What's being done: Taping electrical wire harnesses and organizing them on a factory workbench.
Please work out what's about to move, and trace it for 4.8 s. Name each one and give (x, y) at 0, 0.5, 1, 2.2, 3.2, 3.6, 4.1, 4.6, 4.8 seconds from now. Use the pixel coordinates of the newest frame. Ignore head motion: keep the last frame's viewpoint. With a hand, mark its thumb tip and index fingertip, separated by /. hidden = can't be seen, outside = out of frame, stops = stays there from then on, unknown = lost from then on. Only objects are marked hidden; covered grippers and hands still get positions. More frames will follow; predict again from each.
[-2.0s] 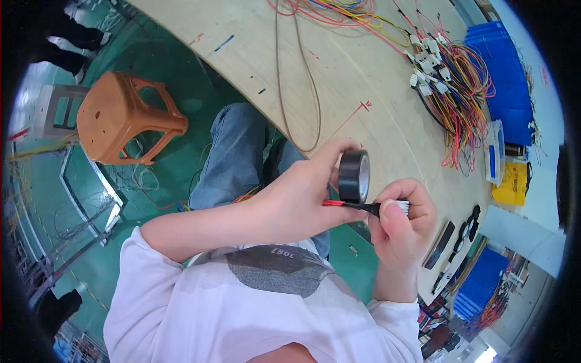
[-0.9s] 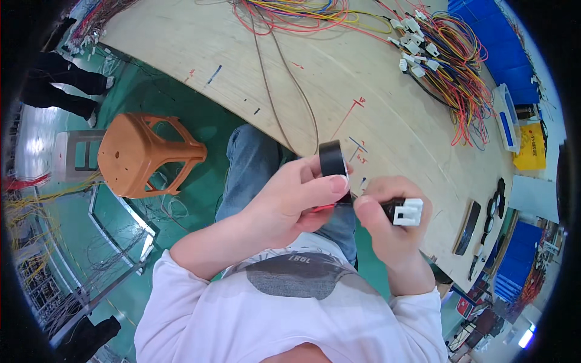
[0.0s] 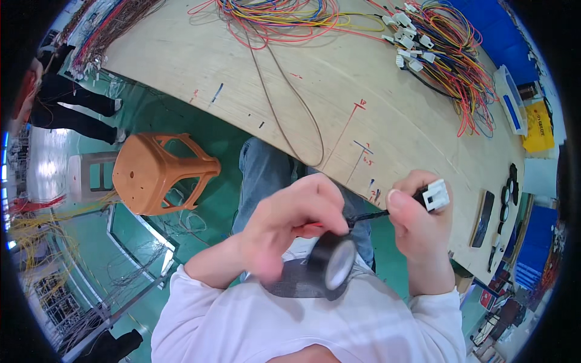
black electrical tape roll: (331, 261) (329, 172) (335, 163) (325, 166) (331, 173) (286, 161) (349, 179) (351, 168) (363, 213)
multicolored wire harness with white connectors: (368, 216) (366, 197) (355, 191) (368, 198) (361, 201) (362, 194) (377, 193) (382, 190) (383, 187)
left hand: (320, 263)/(333, 217) (346, 214)/(334, 172) (350, 215)/(326, 166) (319, 176)/(332, 175) (343, 226)/(320, 189) (279, 181)/(311, 158) (350, 214)/(361, 178) (342, 202)/(320, 160) (344, 220)/(354, 169)
right hand: (391, 193)/(405, 211) (340, 208)/(347, 198) (364, 191)/(369, 186) (347, 198)/(354, 196) (373, 194)/(379, 196) (395, 186)/(395, 188) (398, 181)/(397, 183) (419, 176)/(417, 181) (413, 169)/(413, 174)

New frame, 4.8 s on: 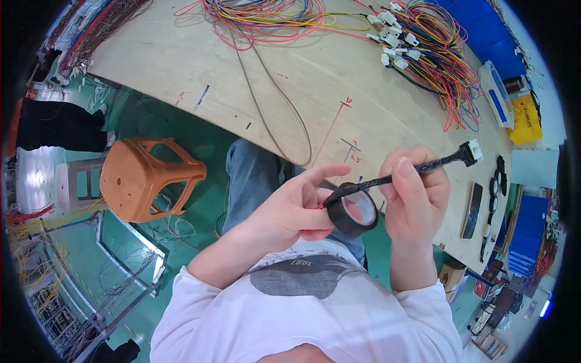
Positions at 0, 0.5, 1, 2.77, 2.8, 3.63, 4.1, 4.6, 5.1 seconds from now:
black electrical tape roll: (352, 210) (309, 167) (324, 188) (377, 88) stops
multicolored wire harness with white connectors: (372, 183) (362, 179) (311, 160) (244, 206) (240, 207) (135, 230) (135, 246) (125, 247) (121, 231)
left hand: (334, 218)/(341, 167) (304, 169)/(326, 167) (310, 177)/(313, 165) (228, 197)/(230, 199) (224, 197)/(226, 198) (146, 246)/(156, 242) (167, 270)/(183, 244) (159, 256)/(175, 248) (133, 248)/(164, 226)
right hand: (402, 164)/(401, 169) (399, 157)/(395, 170) (339, 175)/(342, 143) (244, 174)/(247, 180) (241, 174)/(245, 179) (139, 219)/(153, 218) (88, 182)/(102, 157) (47, 153)/(51, 125) (66, 174)/(50, 149)

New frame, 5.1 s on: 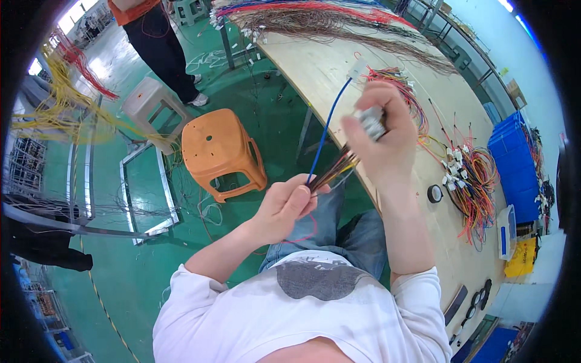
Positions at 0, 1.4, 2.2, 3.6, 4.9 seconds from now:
multicolored wire harness with white connectors: (329, 172) (291, 168) (241, 163) (232, 166) (258, 184)
left hand: (309, 187)/(325, 192) (226, 196)/(231, 219) (135, 131)/(133, 141) (130, 150)/(133, 154) (249, 162)/(254, 180)
right hand: (346, 121)/(362, 108) (307, 152)/(332, 182) (337, 209)/(344, 218) (357, 202)/(364, 213) (265, 166)/(277, 171)

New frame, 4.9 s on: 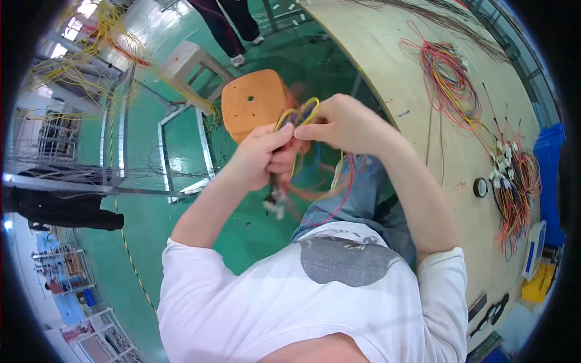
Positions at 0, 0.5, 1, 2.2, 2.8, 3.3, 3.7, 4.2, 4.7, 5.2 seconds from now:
multicolored wire harness with white connectors: (300, 150) (197, 156) (314, 165) (352, 170) (338, 135) (349, 130) (371, 129) (379, 145) (405, 195) (434, 202)
left hand: (291, 125)/(295, 145) (168, 130)/(178, 128) (316, 163)/(310, 168) (325, 127)/(322, 146) (323, 129)/(324, 128) (350, 152)/(349, 133) (381, 166)/(373, 135) (377, 157)/(375, 138) (395, 171)/(385, 187) (405, 184)/(419, 203)
right hand: (309, 131)/(321, 138) (404, 144)/(403, 151) (353, 156)/(373, 157) (393, 113)/(399, 112) (345, 202)/(342, 192) (358, 162)/(361, 159) (384, 146)/(391, 130) (402, 162)/(404, 165) (455, 99)/(452, 115) (500, 110)/(501, 136)

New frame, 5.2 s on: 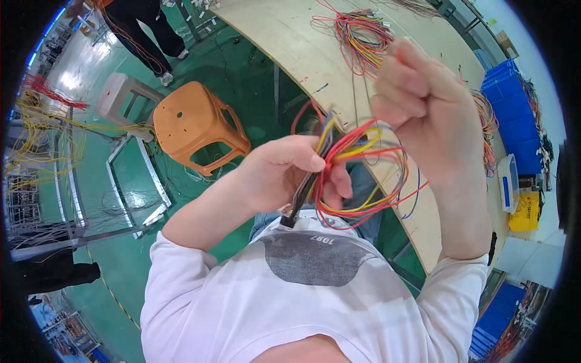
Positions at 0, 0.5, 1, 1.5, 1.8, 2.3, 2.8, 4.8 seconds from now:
multicolored wire harness with white connectors: (350, 168) (345, 189) (468, 38) (472, 111) hidden hidden hidden hidden
multicolored wire harness with white connectors: hidden hidden hidden hidden outside (130, 62) (100, 97) (335, 205)
left hand: (315, 158)/(340, 173) (305, 224)/(297, 229) (481, 71)/(473, 56) (457, 117)/(459, 96) (257, 24)/(250, 11) (127, 30)/(105, 24) (91, 89)/(88, 78) (298, 183)/(303, 177)
right hand: (403, 45)/(410, 71) (416, 152)/(413, 176) (498, 271)/(512, 258) (508, 326)/(521, 329) (533, 303)/(532, 297) (439, 232)/(421, 182) (350, 170)/(347, 160) (405, 176)/(407, 159)

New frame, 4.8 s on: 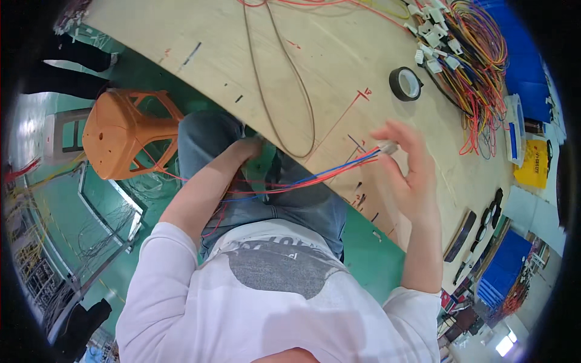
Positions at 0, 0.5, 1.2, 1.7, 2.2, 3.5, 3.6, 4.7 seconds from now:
black electrical tape roll: (405, 84) (405, 84) (410, 204) (417, 205) (400, 219) (394, 218) stops
multicolored wire harness with white connectors: (295, 184) (317, 191) (304, 174) (329, 178) (391, 178) stops
left hand: (258, 151)/(265, 143) (248, 179)/(253, 173) (390, 193)/(395, 179) (389, 212)/(392, 208) (379, 179)/(374, 176) (380, 172)/(375, 172) stops
right hand: (379, 158)/(380, 132) (385, 147)/(396, 126) (389, 239)/(400, 213) (393, 236)/(411, 216) (393, 200)/(384, 213) (387, 198)/(380, 213) (387, 198)/(380, 212) (388, 196)/(379, 206)

